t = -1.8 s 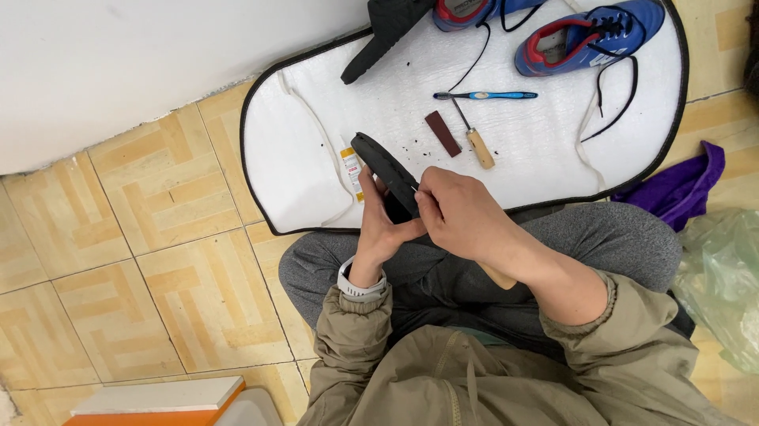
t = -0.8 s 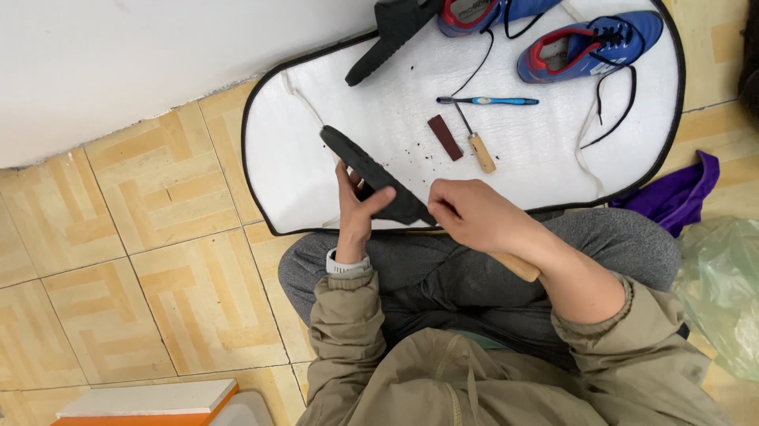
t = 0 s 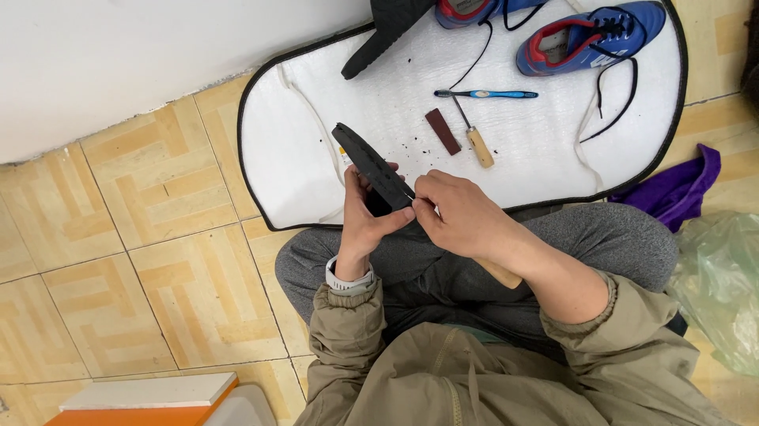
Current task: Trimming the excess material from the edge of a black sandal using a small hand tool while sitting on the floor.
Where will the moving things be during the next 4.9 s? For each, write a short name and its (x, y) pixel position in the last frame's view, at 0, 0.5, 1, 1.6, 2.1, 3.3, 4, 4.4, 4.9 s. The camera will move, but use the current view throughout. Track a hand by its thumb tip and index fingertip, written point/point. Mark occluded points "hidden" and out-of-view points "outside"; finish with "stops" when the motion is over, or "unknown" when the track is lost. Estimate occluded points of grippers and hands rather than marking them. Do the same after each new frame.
black sandal: (387, 183) (388, 182) (392, 188) (398, 188) (406, 184) (390, 194) (393, 193) (396, 192) (399, 191)
wooden-handled trimming knife: (499, 272) (494, 277) (496, 275) (504, 268) hidden (507, 282) (514, 285) (518, 291) (515, 297)
left hand: (417, 211)/(376, 164) (422, 213)/(374, 166) (430, 217)/(374, 166) (418, 218)/(395, 171) (435, 216)/(392, 172) (413, 224)/(385, 171) (418, 224)/(383, 167) (424, 222)/(385, 167) (429, 222)/(388, 170)
right hand: (419, 197)/(420, 210) (422, 197)/(426, 211) (426, 196)/(427, 208) (426, 195)/(428, 209) (442, 208)/(446, 219) (429, 209)/(426, 217) (431, 211)/(432, 223) (435, 206)/(439, 221) (437, 208)/(442, 221)

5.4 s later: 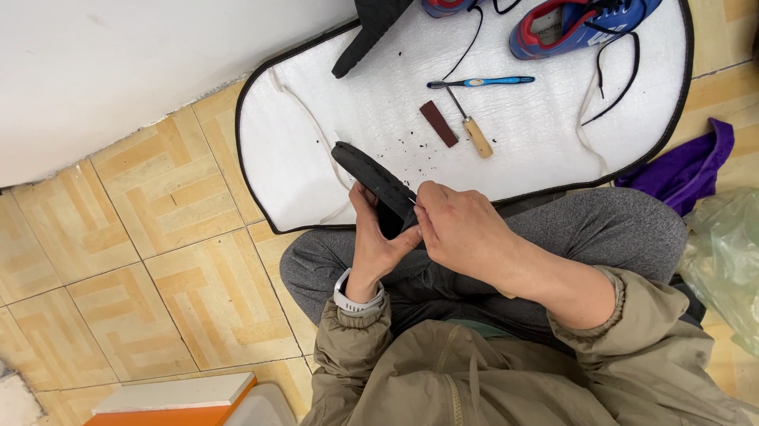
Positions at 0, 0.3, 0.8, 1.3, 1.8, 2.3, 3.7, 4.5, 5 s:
black sandal: (390, 195) (390, 201) (386, 201) (386, 199) (389, 195) (395, 196) (396, 211) (389, 216) (391, 205)
wooden-handled trimming knife: (506, 289) (504, 285) (514, 291) (505, 290) (509, 286) (513, 282) (507, 304) (488, 290) (472, 279)
left hand: (429, 226)/(378, 175) (423, 230)/(385, 180) (401, 216)/(370, 171) (410, 223)/(377, 174) (414, 220)/(381, 171) (417, 225)/(386, 170) (378, 185)/(394, 177) (354, 197)/(372, 183) (352, 171)/(373, 170)
right hand: (422, 205)/(428, 216) (417, 210)/(424, 220) (427, 212)/(432, 222) (420, 211)/(424, 225) (418, 208)/(427, 222) (431, 201)/(436, 211) (420, 216)/(421, 221) (411, 223)/(417, 230) (414, 210)/(411, 219)

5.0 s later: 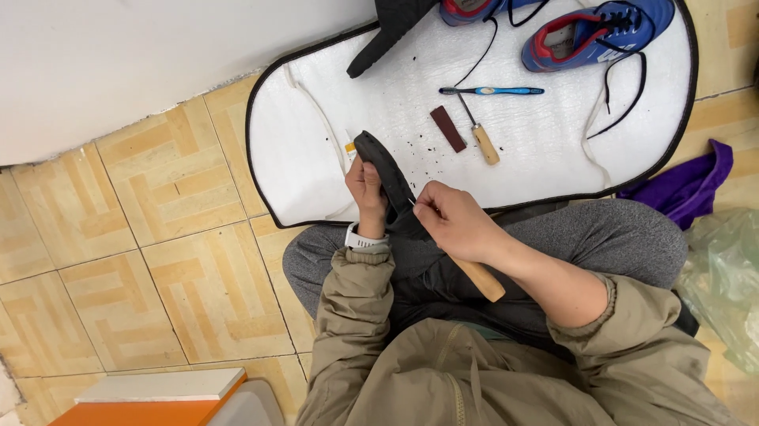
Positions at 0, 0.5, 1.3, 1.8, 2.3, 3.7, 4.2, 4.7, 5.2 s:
black sandal: (400, 201) (398, 200) (400, 200) (400, 202) (401, 205) (406, 207) (401, 208) (418, 190) (410, 191)
wooden-handled trimming knife: (479, 277) (494, 275) (495, 290) (495, 292) (492, 292) (495, 274) (495, 285) (508, 267) (510, 281)
left hand: (363, 166)/(383, 166) (360, 155)/(388, 167) (360, 163)/(387, 169) (362, 166)/(384, 176) (359, 173)/(387, 184) (373, 167)/(392, 181) (390, 173)/(410, 179) (390, 180)/(393, 149) (449, 234)/(401, 164)
right hand: (424, 206)/(421, 215) (430, 201)/(431, 205) (421, 206)/(425, 214) (423, 207)/(427, 216) (422, 208)/(427, 218) (425, 199)/(430, 205) (419, 212)/(423, 218) (444, 189)/(447, 190) (438, 197)/(442, 205)

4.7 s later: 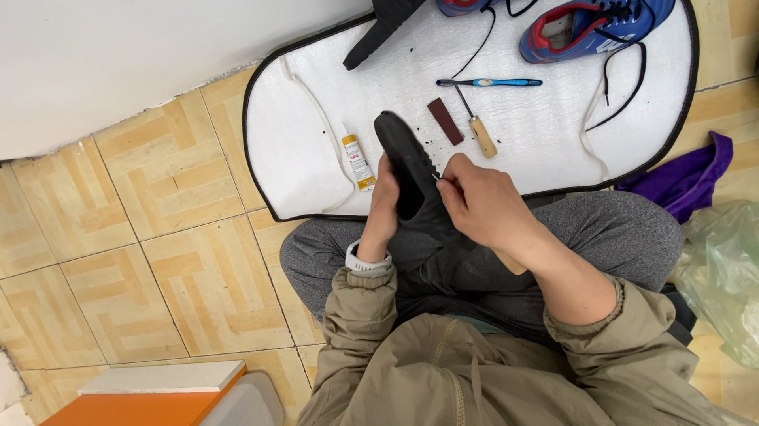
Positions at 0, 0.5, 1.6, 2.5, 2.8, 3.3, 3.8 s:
black sandal: (417, 183) (409, 184) (400, 188) (396, 182) (397, 181) (402, 181) (403, 179)
wooden-handled trimming knife: (509, 262) (511, 276) (526, 270) (508, 269) (509, 269) (504, 270) (502, 272)
left hand: (389, 174)/(392, 142) (449, 228)/(400, 158) (434, 213)/(374, 149) (434, 219)/(397, 164) (440, 219)/(399, 166) (441, 217)/(395, 158) (443, 218)/(395, 157)
right hand: (444, 182)/(448, 184) (438, 191)/(442, 199) (455, 190)/(453, 201) (429, 196)/(434, 209) (431, 195)/(435, 207) (429, 191)/(435, 199) (430, 187)/(437, 192)

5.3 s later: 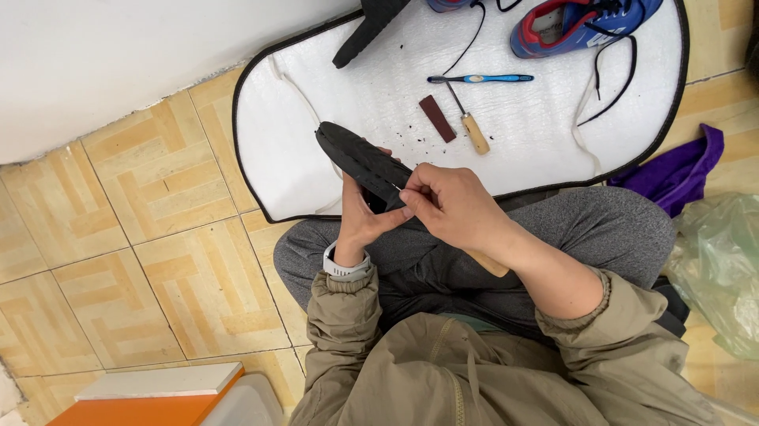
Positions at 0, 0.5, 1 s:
left hand: (417, 211)/(375, 153) (425, 213)/(382, 157) (437, 214)/(394, 157)

